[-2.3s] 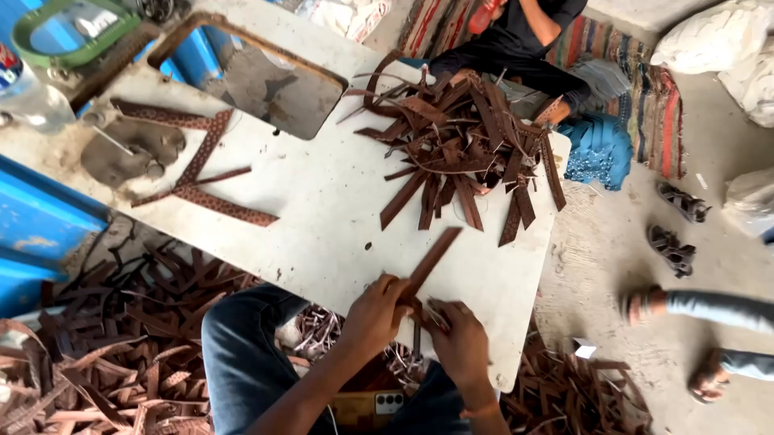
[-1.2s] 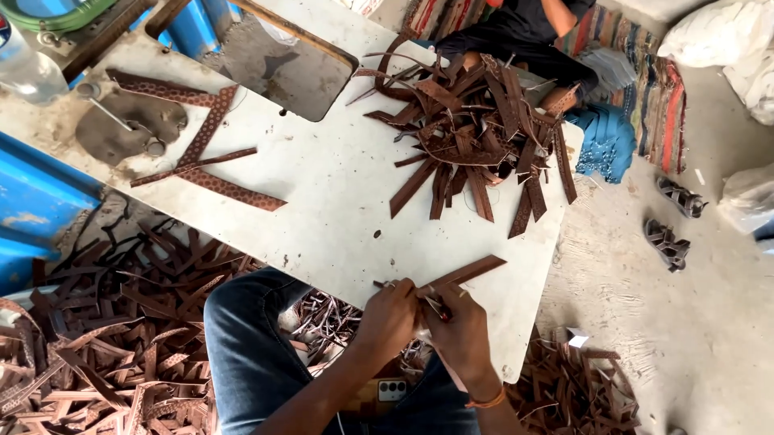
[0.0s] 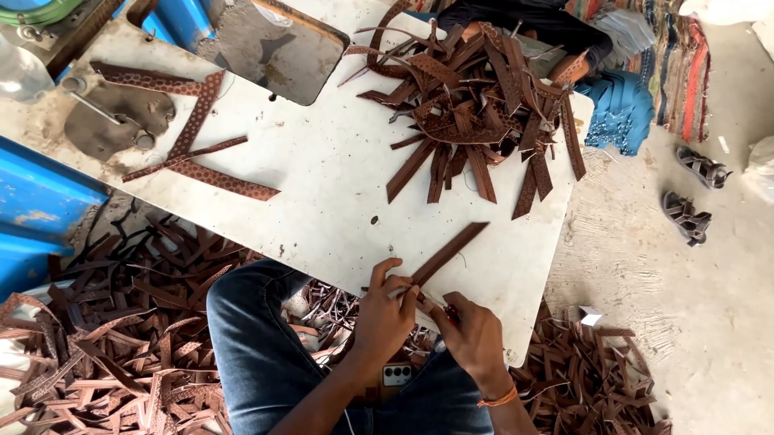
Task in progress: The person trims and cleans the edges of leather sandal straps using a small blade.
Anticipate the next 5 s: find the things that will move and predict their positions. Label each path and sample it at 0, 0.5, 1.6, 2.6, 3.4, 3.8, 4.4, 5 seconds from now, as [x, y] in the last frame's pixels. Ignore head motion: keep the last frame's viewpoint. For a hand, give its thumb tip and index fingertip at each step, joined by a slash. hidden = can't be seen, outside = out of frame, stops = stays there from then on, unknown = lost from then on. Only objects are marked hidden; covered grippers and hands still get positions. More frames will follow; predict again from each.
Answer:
small red-handled snips: [440, 306] [436, 308] [432, 300] [429, 303] [424, 301] [424, 297] [421, 298] [417, 298]
left hand: [415, 289]/[407, 287] [412, 291]/[408, 290] [406, 288]/[406, 287] [402, 290]/[401, 292] [400, 287]/[400, 288] [402, 293]/[398, 287] [389, 280]/[389, 283] [388, 283]/[387, 282]
right hand: [434, 306]/[428, 298] [431, 310]/[446, 313] [428, 304]/[445, 312] [425, 308]/[444, 314] [416, 305]/[438, 313] [419, 299]/[438, 307] [415, 303]/[434, 310] [412, 303]/[427, 308]

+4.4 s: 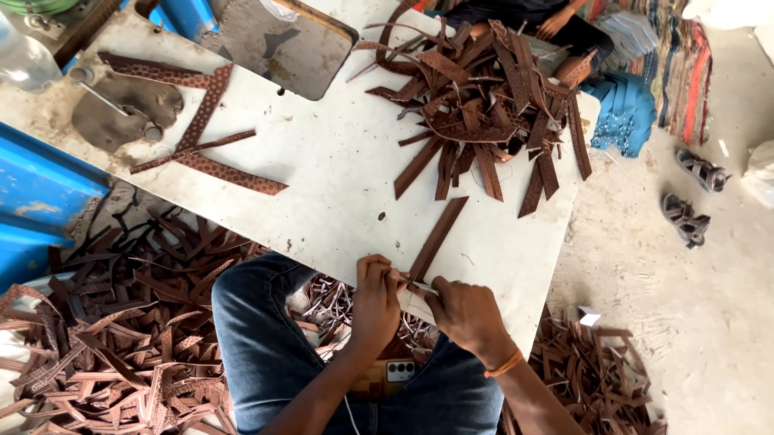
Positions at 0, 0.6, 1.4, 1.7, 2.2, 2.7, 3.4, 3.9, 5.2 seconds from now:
brown leather sandal strap: [415, 279] [413, 280] [411, 278] [408, 278] [240, 328] hidden hidden hidden hidden
brown leather sandal strap: [423, 156] [423, 156] [423, 156] [423, 156] [423, 156] [430, 146] [408, 249] [405, 258] [416, 264]
small red-handled snips: [427, 289] [423, 289] [424, 284] [425, 294] [296, 326] [469, 298] [455, 284] [454, 296] [436, 282]
thin metal tool: [389, 279] [385, 281] [327, 273] [281, 286] hidden hidden hidden hidden hidden
left hand: [396, 270]/[395, 273] [395, 273]/[395, 272] [347, 256]/[353, 252] [306, 294]/[318, 298] [305, 313]/[286, 300] [432, 165]/[403, 142] [443, 317]/[428, 323] [413, 273]/[405, 254] [411, 275]/[410, 268]
right hand: [421, 294]/[440, 302] [418, 293]/[433, 299] [418, 289]/[437, 297] [416, 301]/[433, 276] [291, 341]/[288, 296] [451, 286]/[448, 285] [443, 288]/[449, 274] [445, 299]/[454, 285] [433, 288]/[450, 292]

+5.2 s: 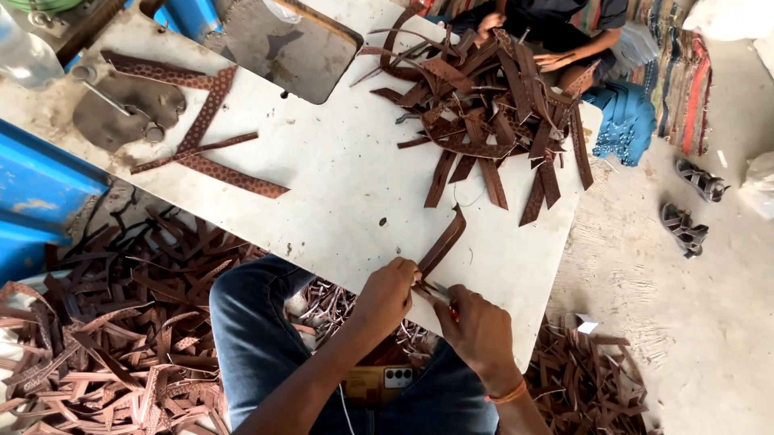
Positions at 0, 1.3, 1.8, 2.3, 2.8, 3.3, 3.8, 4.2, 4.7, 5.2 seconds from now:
brown leather sandal strap: [420, 278] [415, 281] [414, 281] [415, 281] [413, 283] [407, 278] [407, 280] [410, 301] [232, 382] hidden
small red-handled snips: [439, 295] [433, 292] [435, 291] [426, 288] [428, 288] [427, 288] [421, 285] [432, 308] [295, 367] [478, 311]
left hand: [414, 286]/[412, 279] [404, 275]/[406, 280] [402, 291]/[400, 274] [400, 288]/[400, 278] [403, 292]/[399, 281] [390, 275]/[390, 273] [389, 278]/[391, 276] [361, 293]/[376, 289] [348, 334]/[355, 330] [437, 148]/[412, 144]
right hand: [436, 301]/[453, 304] [429, 294]/[445, 305] [431, 294]/[446, 296] [421, 294]/[438, 303] [420, 293]/[440, 298] [419, 293]/[439, 299] [417, 291]/[428, 294] [430, 309]/[434, 305] [302, 376]/[283, 334] [460, 295]/[456, 294]

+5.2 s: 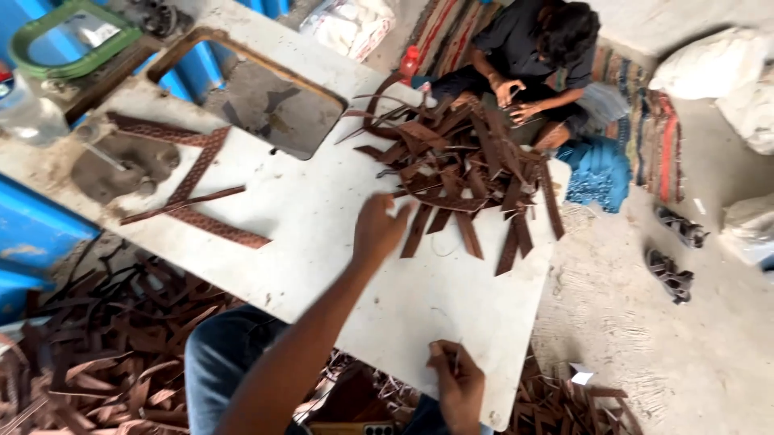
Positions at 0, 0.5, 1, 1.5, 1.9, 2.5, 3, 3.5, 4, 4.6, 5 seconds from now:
brown leather sandal strap: [441, 202] [405, 248] [415, 324] [411, 329] [410, 330] [406, 333] [412, 329] [412, 330] stops
small red-handled snips: [456, 365] [482, 359] [445, 359] [444, 368] [469, 364] [432, 364] [430, 365] [440, 356] [428, 351] stops
left hand: [411, 203]/[389, 198] [382, 259]/[393, 245] [411, 314]/[418, 295] [394, 347]/[407, 325] [389, 347]/[406, 325] [391, 349]/[398, 330] [411, 340]/[404, 336] [408, 336]/[405, 334] [409, 340]/[404, 340] stops
right hand: [437, 348]/[434, 346] [458, 345]/[448, 346] [448, 360]/[453, 344] [441, 367]/[448, 357] [456, 359]/[474, 355] [428, 358]/[431, 360] [417, 357]/[417, 349] [439, 353]/[435, 351] [423, 354]/[439, 362] [423, 352]/[431, 361] [416, 352]/[433, 359]

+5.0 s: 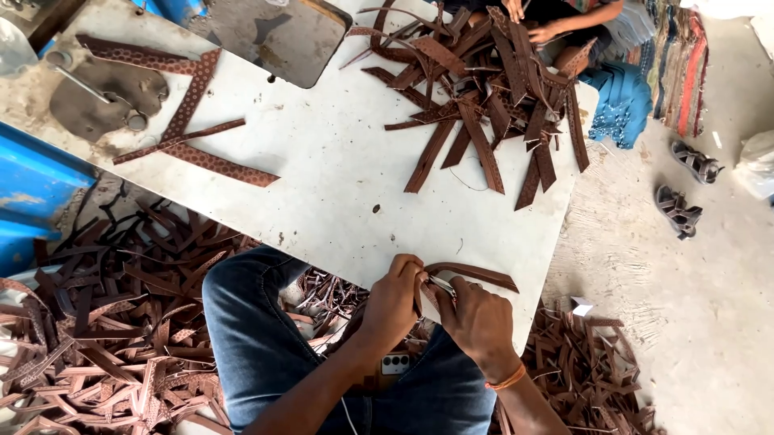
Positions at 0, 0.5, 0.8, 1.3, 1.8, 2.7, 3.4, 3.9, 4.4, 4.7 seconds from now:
left hand: [425, 274]/[417, 276] [421, 271]/[413, 277] [422, 275]/[415, 275] [423, 282]/[417, 273] [414, 268]/[411, 270] [412, 267]/[410, 268] [411, 263]/[409, 268] stops

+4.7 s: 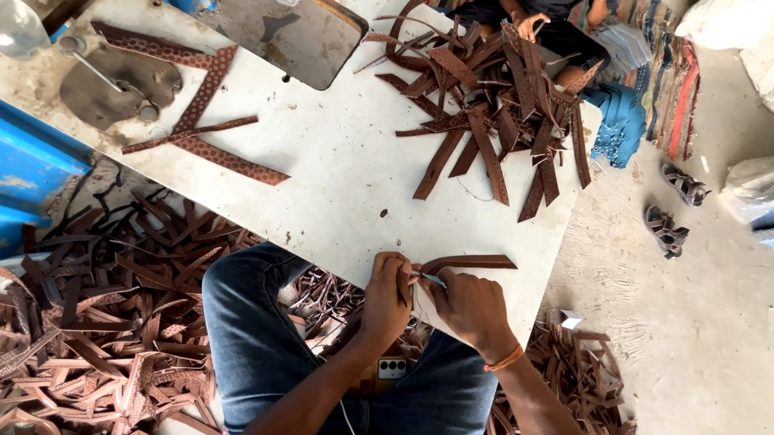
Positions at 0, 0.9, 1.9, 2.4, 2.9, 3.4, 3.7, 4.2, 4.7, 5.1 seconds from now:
brown leather sandal strap: [426, 269] [423, 271] [430, 285] [416, 287] hidden hidden hidden hidden hidden hidden
brown leather sandal strap: hidden hidden hidden hidden [458, 129] [420, 176] [391, 217] [408, 247] [411, 259] [413, 261]
small red-handled snips: [433, 280] [429, 283] [432, 297] [423, 312] [456, 309] [482, 307] [487, 309] [506, 307] [470, 265] [450, 276]
left hand: [408, 266]/[409, 270] [407, 262]/[405, 264] [403, 272]/[407, 280] [304, 304]/[316, 307] [381, 305]/[378, 298] [410, 270]/[406, 248] [372, 230]/[401, 221] [420, 250]/[397, 240] [417, 267]/[409, 255] [416, 261]/[411, 258]
right hand: [423, 286]/[442, 293] [422, 285]/[443, 295] [420, 304]/[432, 298] [412, 312]/[411, 294] [443, 281]/[440, 276] [464, 291]/[459, 293] [468, 295]/[458, 297] [494, 290]/[488, 287] [460, 268]/[469, 262] [437, 267]/[440, 285]

